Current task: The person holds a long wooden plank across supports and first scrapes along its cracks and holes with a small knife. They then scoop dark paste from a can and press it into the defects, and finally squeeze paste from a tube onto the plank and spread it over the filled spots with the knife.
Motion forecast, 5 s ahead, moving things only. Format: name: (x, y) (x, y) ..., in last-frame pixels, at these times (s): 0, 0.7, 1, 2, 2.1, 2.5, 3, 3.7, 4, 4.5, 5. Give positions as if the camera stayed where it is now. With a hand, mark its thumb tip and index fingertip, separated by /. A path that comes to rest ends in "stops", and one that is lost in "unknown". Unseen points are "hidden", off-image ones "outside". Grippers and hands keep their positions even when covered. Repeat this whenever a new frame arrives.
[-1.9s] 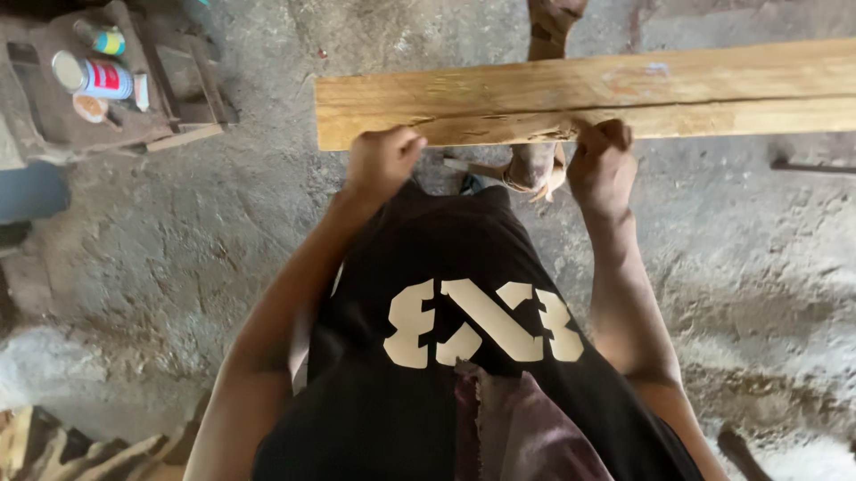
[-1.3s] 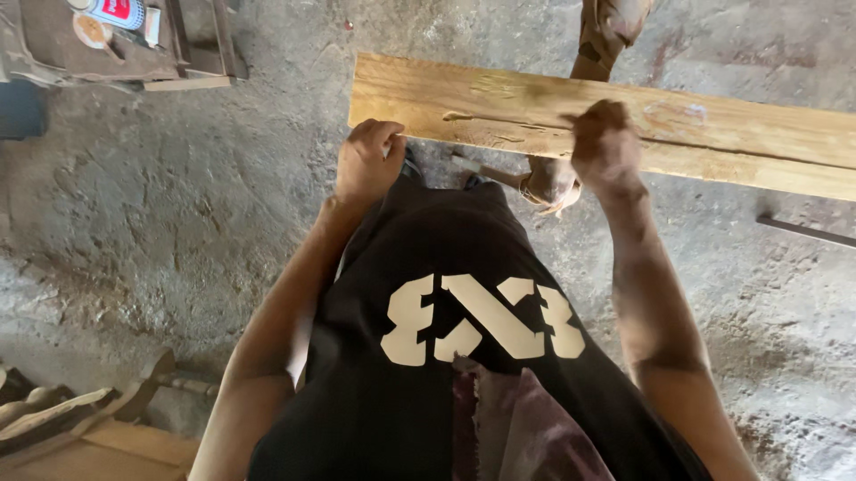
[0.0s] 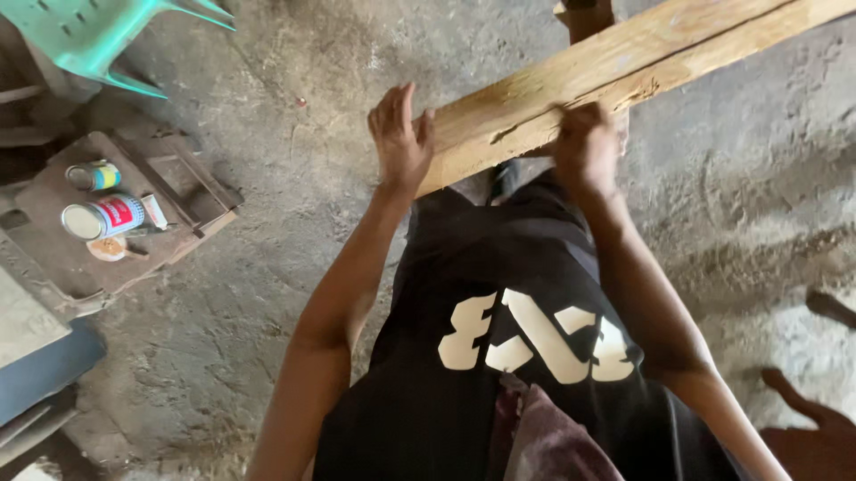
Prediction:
small knife with dark handle: (563, 112) (555, 113) (564, 108) (565, 104) (550, 111) (588, 96) (597, 112) (572, 149) (581, 127) (591, 133) (622, 111)
left hand: (429, 110)/(410, 84) (441, 117)/(424, 92) stops
right hand: (567, 123)/(555, 109) (563, 122)/(550, 108) (588, 119)/(580, 109) (570, 121)/(567, 107) (549, 132)/(547, 115) (585, 108)/(578, 112) (608, 116)/(599, 125) (587, 160)/(576, 148) (594, 137)/(584, 124) (607, 136)/(593, 130) (645, 118)/(624, 120)

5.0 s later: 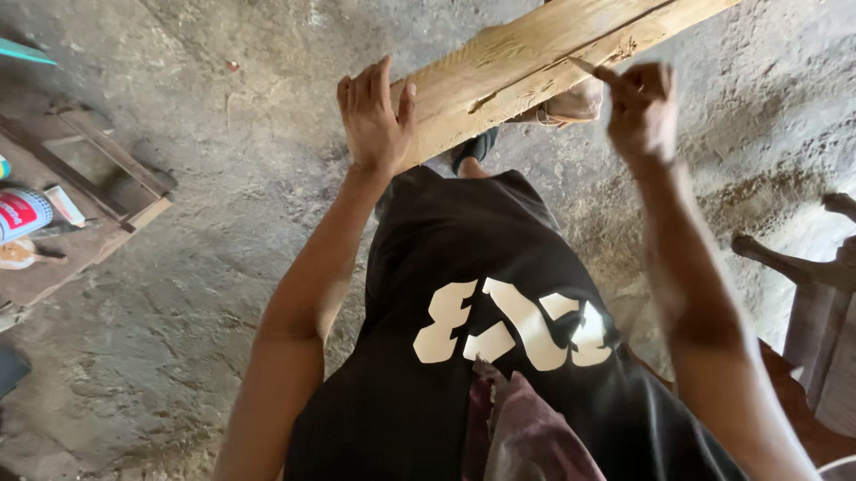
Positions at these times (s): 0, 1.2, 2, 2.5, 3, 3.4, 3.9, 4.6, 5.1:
small knife with dark handle: (594, 71) (543, 137) (589, 115) (551, 127) (543, 108) (527, 120) (565, 98) (496, 143) (381, 166)
left hand: (408, 85)/(387, 56) (411, 90)/(391, 61) (409, 93)/(387, 62) (411, 86)/(387, 55) (411, 84)/(388, 53) (413, 85)/(388, 56) (389, 94)/(371, 66) (333, 283)/(330, 280) (287, 315)/(283, 311)
right hand: (617, 79)/(596, 81) (549, 156)/(551, 136) (600, 137)/(597, 117) (568, 138)/(562, 122) (558, 121)/(549, 105) (548, 133)/(533, 122) (571, 120)/(568, 110) (481, 166)/(495, 161) (394, 179)/(385, 168)

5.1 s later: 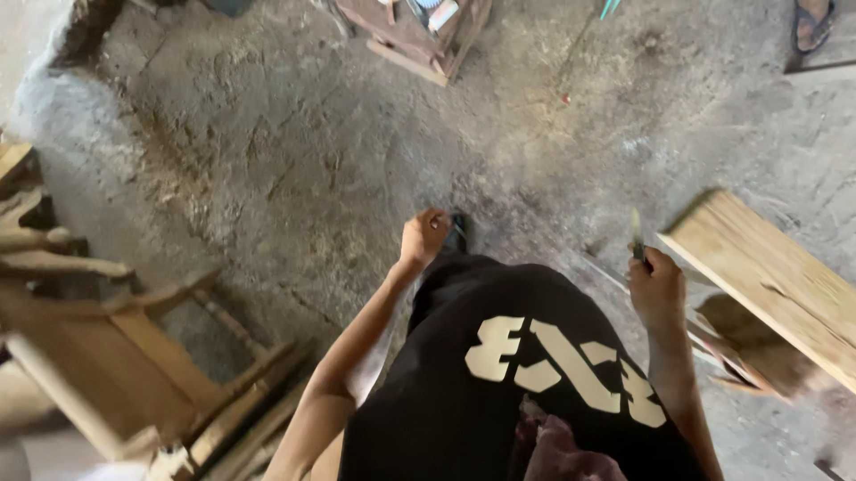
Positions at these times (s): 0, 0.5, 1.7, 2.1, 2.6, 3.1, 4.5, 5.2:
small knife with dark handle: (638, 246) (597, 168) (543, 119) (552, 187) (561, 399) outside outside outside
paste can with red and white label: (428, 5) (428, 5) outside outside (654, 181) (840, 381) outside outside
round metal can lid: hidden hidden outside outside (693, 167) outside outside outside
left hand: (447, 215)/(445, 210) (423, 124)/(409, 107) (443, 6)/outside outside (632, 183)/(714, 122) (806, 391)/outside outside outside
right hand: (634, 261)/(633, 250) (596, 182)/(597, 174) (538, 128)/(544, 127) (541, 195)/(550, 193) (549, 398)/(554, 398) outside outside outside

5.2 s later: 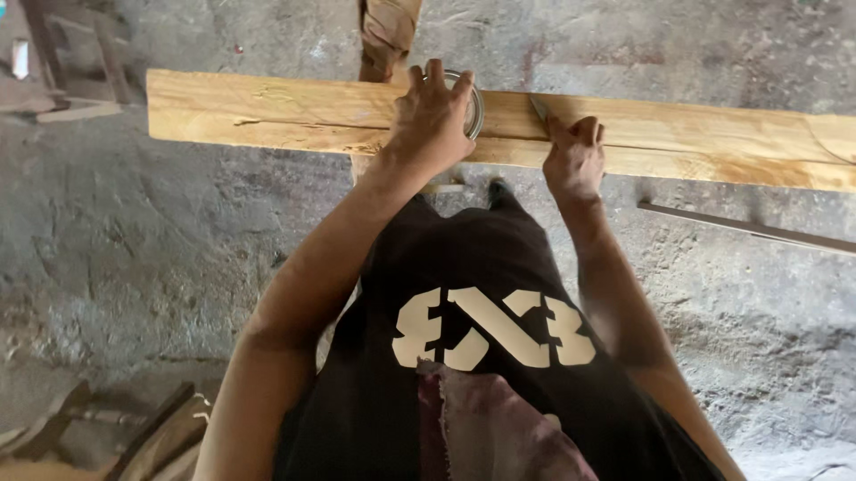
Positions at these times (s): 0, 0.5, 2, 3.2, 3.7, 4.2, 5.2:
small knife with dark handle: (548, 120) (546, 124) (557, 119) (599, 111) (577, 126) (585, 127) (578, 135)
paste can with red and white label: (455, 108) (453, 108) (456, 107) (479, 109) (460, 119) (454, 117) (478, 130)
left hand: (462, 138)/(467, 71) (460, 134)/(466, 74) (459, 137)/(465, 72) (479, 93)/(476, 70) (492, 127)/(501, 91) (493, 138)/(507, 93) (504, 154)/(540, 102)
right hand: (558, 139)/(548, 119) (562, 136)/(548, 116) (571, 131)/(555, 122) (617, 121)/(608, 110) (596, 136)/(587, 124) (607, 140)/(594, 126) (586, 143)/(576, 138)

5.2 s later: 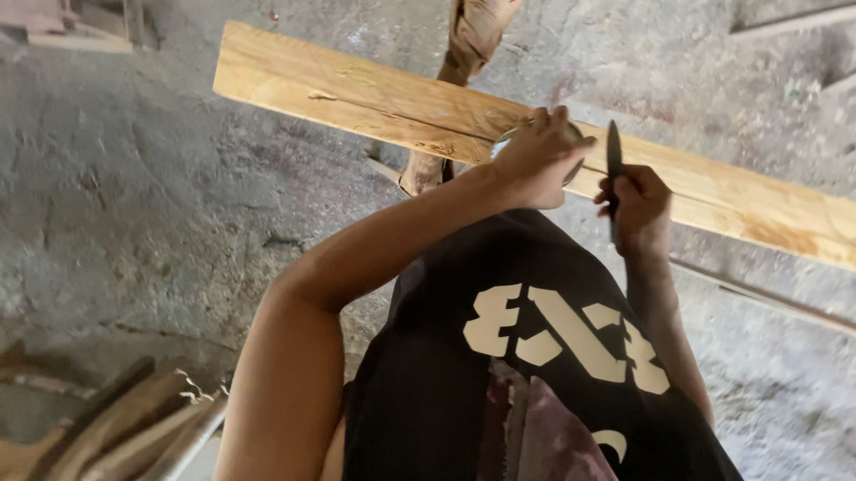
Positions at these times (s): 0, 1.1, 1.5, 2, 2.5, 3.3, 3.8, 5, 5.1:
small knife with dark handle: (614, 171) (563, 170) (559, 158) (572, 119) (511, 68) outside outside (157, 112) (182, 171)
paste can with red and white label: (531, 150) (535, 138) (524, 152) (525, 130) (557, 130) (333, 6) outside (141, 135) (164, 188)
round metal can lid: hidden (529, 123) (505, 124) (521, 119) (351, 172) (84, 166) outside outside outside
left hand: (552, 176)/(595, 136) (530, 169)/(558, 111) (503, 158)/(536, 100) (537, 143)/(557, 89) (323, 183)/(327, 149) (34, 177)/(70, 145) outside (154, 173)/(144, 82) (173, 223)/(167, 143)
right hand: (621, 180)/(612, 173) (567, 180)/(559, 170) (564, 168)/(555, 160) (567, 138)/(561, 126) (537, 150)/(604, 90) (320, 18)/outside outside (115, 142)/(162, 107) (133, 192)/(190, 174)

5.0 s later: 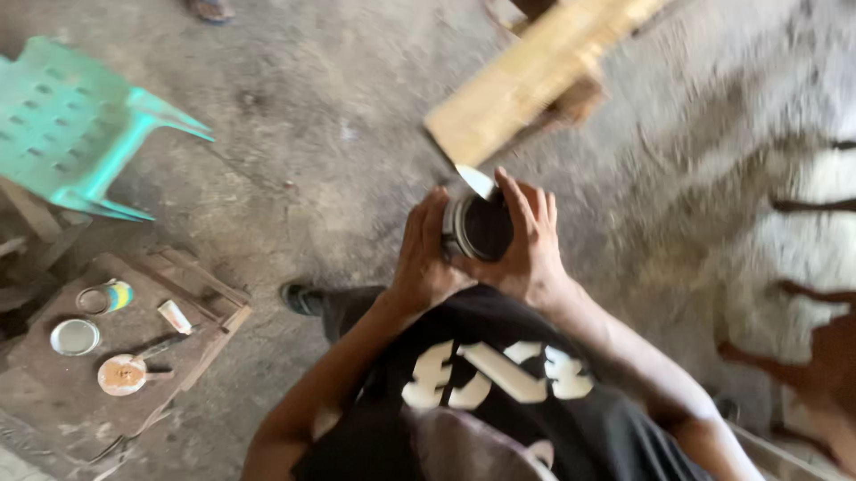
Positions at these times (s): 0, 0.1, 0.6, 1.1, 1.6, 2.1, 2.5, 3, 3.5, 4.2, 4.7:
small knife with dark handle: (487, 188) (546, 201) (762, 156) outside outside outside outside outside outside outside hidden
paste can with red and white label: (479, 227) (534, 237) (648, 137) (691, 22) outside outside outside outside outside stops
left hand: (488, 259)/(443, 192) (541, 269)/(506, 205) (648, 178)/(642, 98) (685, 68)/outside outside outside outside outside outside outside outside
right hand: (465, 258)/(503, 168) (514, 271)/(568, 183) (760, 175)/(772, 148) outside outside outside outside outside outside outside outside

